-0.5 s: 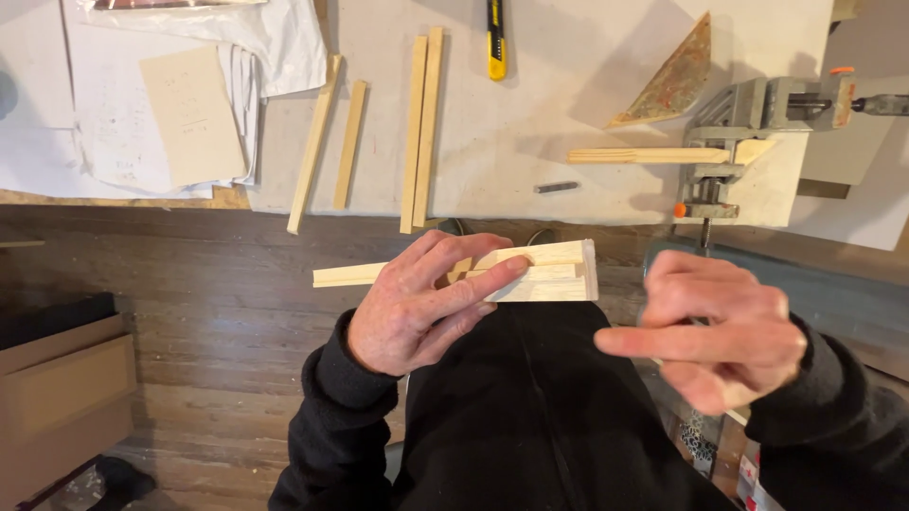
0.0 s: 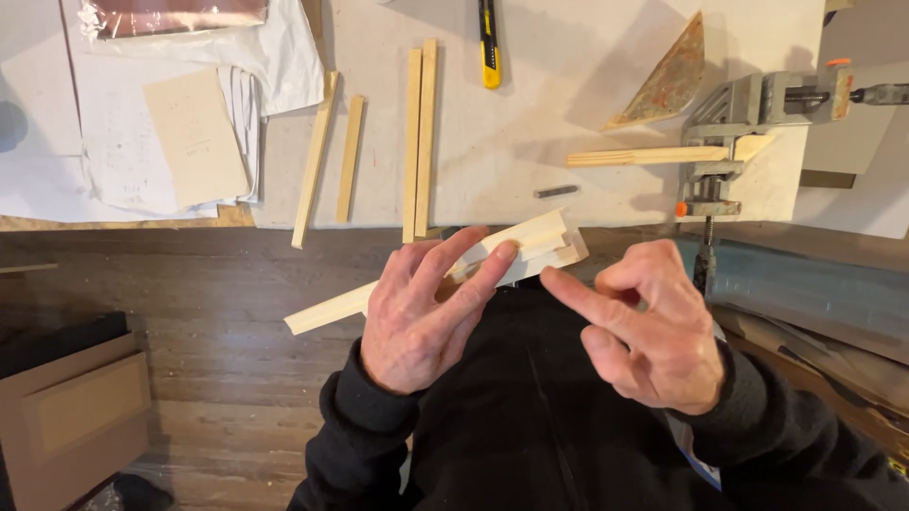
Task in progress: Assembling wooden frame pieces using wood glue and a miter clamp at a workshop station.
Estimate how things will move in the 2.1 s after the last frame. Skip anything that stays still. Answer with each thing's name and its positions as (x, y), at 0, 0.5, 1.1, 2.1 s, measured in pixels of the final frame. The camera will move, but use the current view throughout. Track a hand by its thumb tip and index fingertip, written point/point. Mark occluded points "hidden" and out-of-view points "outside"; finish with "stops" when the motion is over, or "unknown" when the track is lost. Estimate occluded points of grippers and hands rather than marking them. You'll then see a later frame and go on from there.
wooden strip held together with a pale wooden block: (443, 273) (450, 268) (469, 276) (455, 257)
left hand: (479, 290)/(510, 241) (483, 289)/(517, 244) (493, 304)/(515, 254) (491, 279)/(529, 248)
right hand: (604, 308)/(569, 269) (614, 295)/(587, 243) (642, 282)/(614, 264) (609, 291)/(607, 260)

